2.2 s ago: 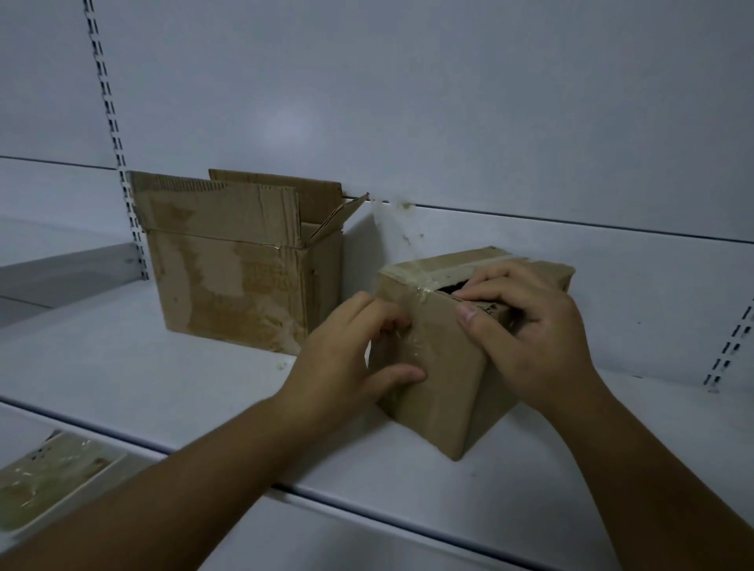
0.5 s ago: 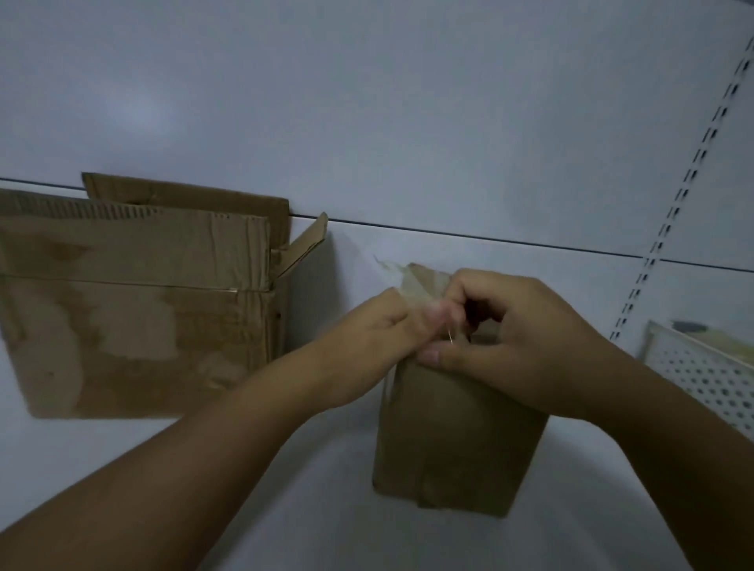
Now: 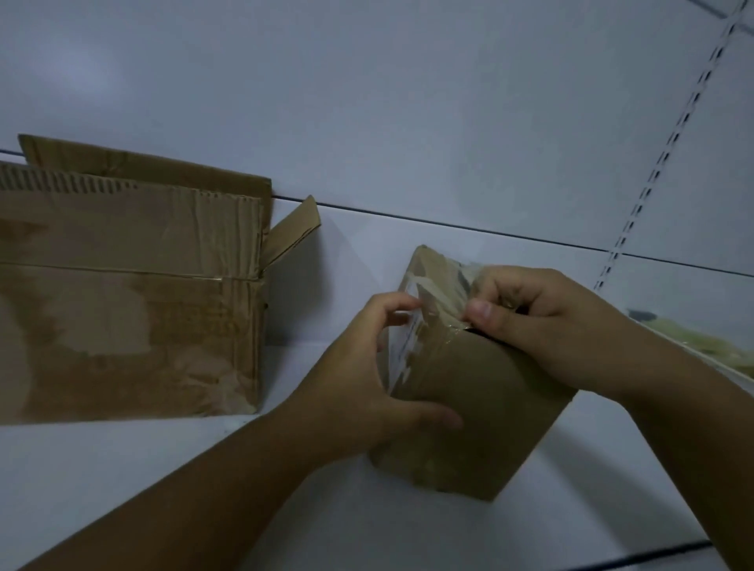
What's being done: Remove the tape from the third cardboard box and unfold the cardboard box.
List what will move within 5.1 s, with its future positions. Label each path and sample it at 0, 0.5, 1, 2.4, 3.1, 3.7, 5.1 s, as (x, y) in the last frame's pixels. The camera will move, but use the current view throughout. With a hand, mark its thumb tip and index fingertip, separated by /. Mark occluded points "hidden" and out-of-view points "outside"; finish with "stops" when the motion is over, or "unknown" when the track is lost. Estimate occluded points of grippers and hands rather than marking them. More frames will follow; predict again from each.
small cardboard box with white shipping label: (471, 389) (454, 380) (445, 377) (454, 364) (458, 369) (438, 361) (436, 354)
strip of clear packing tape: (445, 297) (436, 289) (411, 288) (520, 311) (567, 310) (533, 313) (549, 327)
left hand: (465, 421)/(436, 304) (421, 334)/(418, 299) (420, 335)/(412, 305) (477, 406)/(477, 326) (561, 354)/(550, 341) (537, 305)/(531, 333) (489, 327)/(515, 316)
right hand: (466, 302)/(471, 337) (411, 330)/(417, 303) (406, 312)/(403, 310) (508, 312)/(515, 278) (498, 420)/(515, 330) (493, 379)/(520, 337) (572, 295)/(573, 316)

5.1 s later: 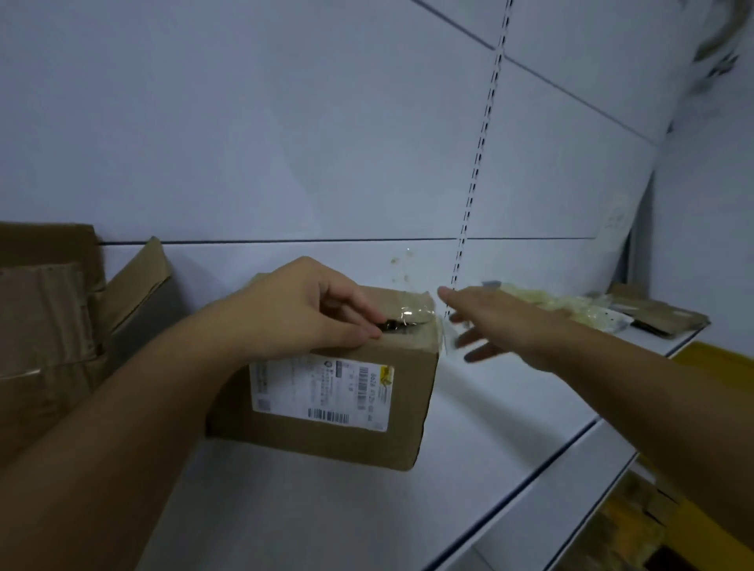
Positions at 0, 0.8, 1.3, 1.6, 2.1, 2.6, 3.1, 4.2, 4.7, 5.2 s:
small cardboard box with white shipping label: (330, 377) (322, 380) (323, 383) (322, 381) (325, 378) (325, 390) (326, 397) (327, 378) (347, 362) (374, 376)
strip of clear packing tape: (424, 318) (405, 290) (381, 283) (373, 285) (419, 296) (410, 324) (372, 339) (281, 347) (140, 310) (232, 316)
left hand: (373, 338)/(392, 322) (384, 303)/(402, 295) (376, 302)/(388, 306) (374, 298)/(365, 324) (362, 305)/(399, 307) (422, 347)/(436, 324) (392, 357)/(397, 328) (345, 366)/(301, 346) (211, 316)/(177, 281) (221, 293)/(272, 304)
right hand: (435, 288)/(440, 303) (413, 289)/(411, 309) (383, 271)/(418, 294) (376, 275)/(404, 302) (519, 156)/(490, 143) (422, 357)/(385, 332) (428, 323)/(383, 334) (418, 313)/(377, 326) (411, 363)/(384, 321) (381, 328)/(337, 304)

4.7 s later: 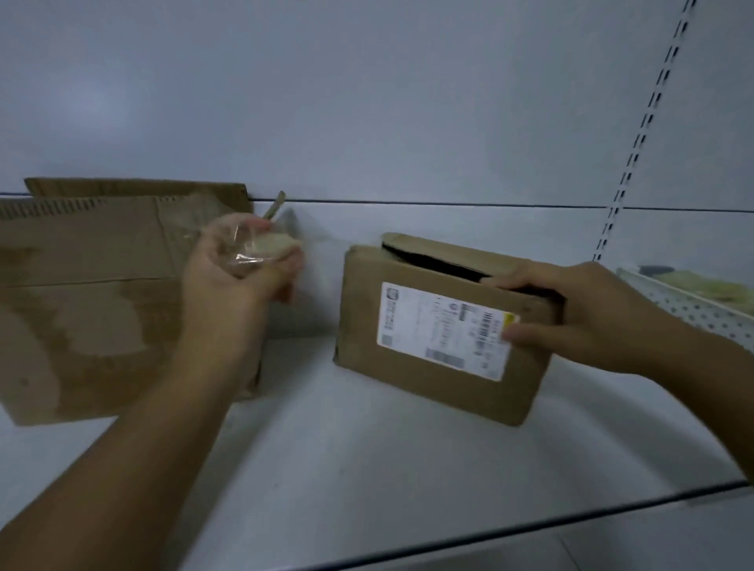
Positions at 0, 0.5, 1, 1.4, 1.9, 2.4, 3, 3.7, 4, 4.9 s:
small cardboard box with white shipping label: (445, 330) (468, 347) (478, 357) (485, 358) (483, 360) (491, 349) (483, 350) stops
strip of clear packing tape: (247, 241) (297, 246) (379, 317) (395, 333) (342, 356) (208, 271) (246, 305) outside outside outside
left hand: (306, 257)/(279, 223) (301, 231)/(337, 244) (432, 333)/(400, 304) (425, 344)/(403, 382) (373, 366)/(336, 377) (284, 299)/(272, 325) (308, 317)/(344, 293) (715, 220)/(722, 128) outside outside
right hand: (496, 335)/(471, 285) (454, 286)/(421, 262) (499, 300)/(458, 280) (474, 295)/(413, 268) (446, 287)/(411, 275) (452, 288)/(415, 272) (297, 330)/(287, 277) outside outside outside

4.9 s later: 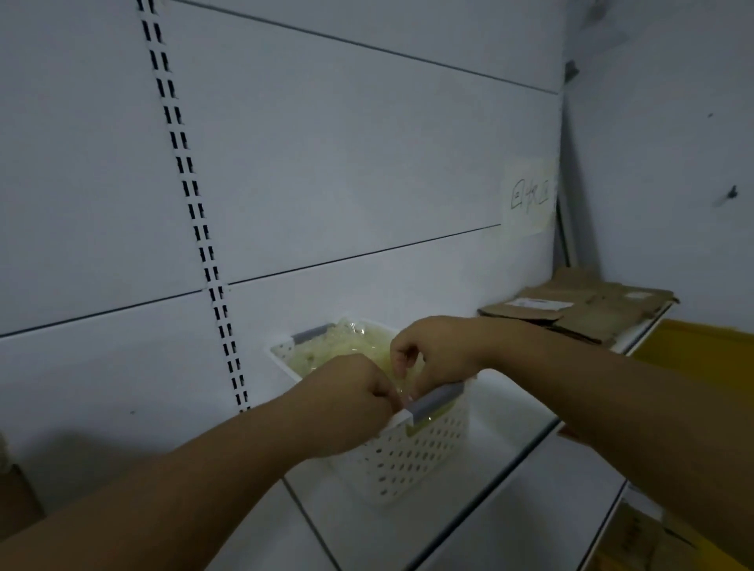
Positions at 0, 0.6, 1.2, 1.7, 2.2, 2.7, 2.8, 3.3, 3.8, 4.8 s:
small cardboard box with white shipping label: (14, 494) (14, 494) (14, 494) (14, 494) outside outside outside outside outside outside
strip of clear packing tape: (403, 386) (402, 385) (444, 370) hidden hidden hidden hidden hidden hidden hidden
left hand: (386, 394)/(412, 407) (379, 452)/(392, 388) (392, 439)/(396, 388) (274, 400)/(268, 362) outside outside unknown
right hand: (400, 396)/(398, 379) (396, 369)/(382, 364) (478, 243)/(465, 269) (341, 297)/(355, 323) (193, 182)/(189, 223) outside outside outside outside unknown

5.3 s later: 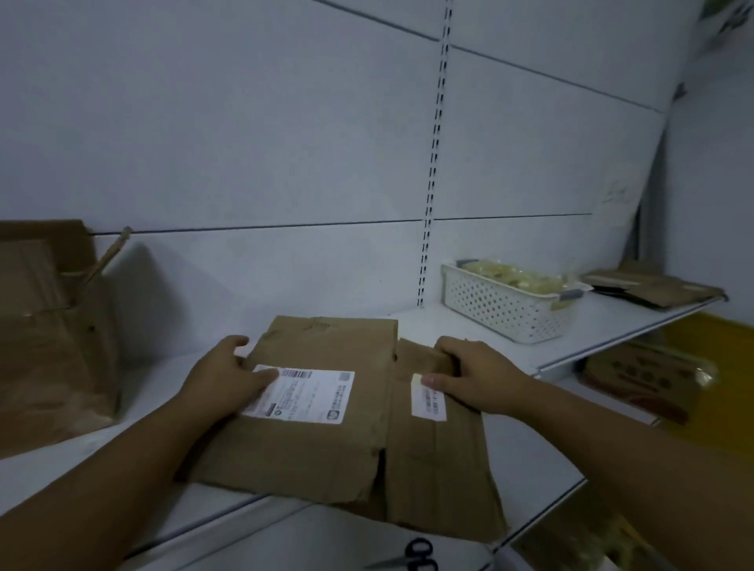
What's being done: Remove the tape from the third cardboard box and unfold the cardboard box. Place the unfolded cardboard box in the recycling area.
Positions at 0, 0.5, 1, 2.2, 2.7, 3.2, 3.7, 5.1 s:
small cardboard box with white shipping label: (351, 418) (576, 364) outside outside (730, 266) (690, 261) (640, 288) hidden
left hand: (278, 368)/(249, 338) (494, 324)/(481, 307) (675, 344)/(662, 339) (736, 273)/(730, 267) (681, 247)/(670, 245) (639, 249)/(633, 250) (602, 282)/(582, 282) (718, 379)/(669, 362)
right hand: (419, 376)/(437, 372) (700, 303)/(673, 291) outside outside outside (703, 233)/(695, 233) (640, 272)/(639, 276) (657, 370)/(621, 339)

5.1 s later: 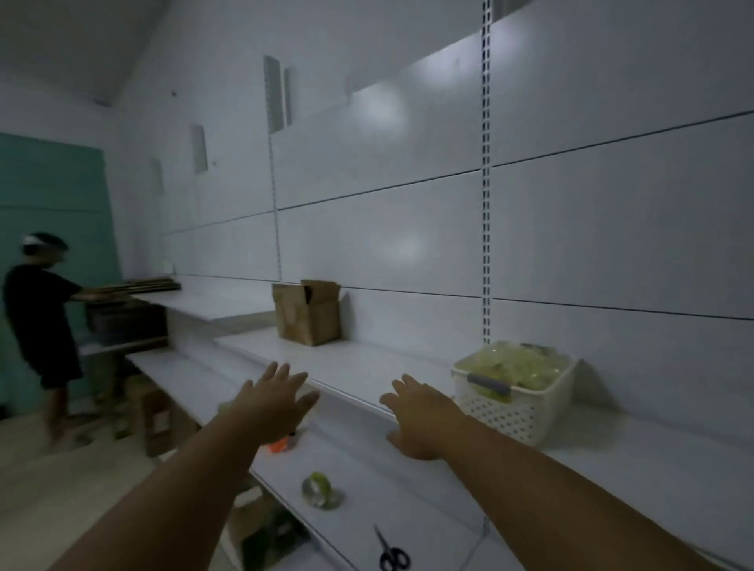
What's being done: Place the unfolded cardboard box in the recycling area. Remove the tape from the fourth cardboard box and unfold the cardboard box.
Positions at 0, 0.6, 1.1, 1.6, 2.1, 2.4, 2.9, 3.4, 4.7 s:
larger worn cardboard box with torn patches: (307, 312) (307, 312) (307, 312) (307, 312) (305, 317) (288, 294) (291, 326) (297, 332) (283, 332)
left hand: (316, 389)/(306, 363) (231, 361)/(226, 347) (215, 341)/(218, 329) (252, 338)/(256, 326) (278, 334)/(281, 327) (244, 295)/(253, 296) (266, 284)/(277, 284) (302, 298)/(308, 297) (308, 300)/(312, 301)
right hand: (384, 424)/(380, 387) (280, 382)/(279, 361) (252, 360)/(258, 341) (295, 319)/(310, 312) (299, 327)/(315, 316) (302, 299)/(295, 311) (304, 299)/(309, 310) (287, 317)/(296, 302) (274, 318)/(288, 323)

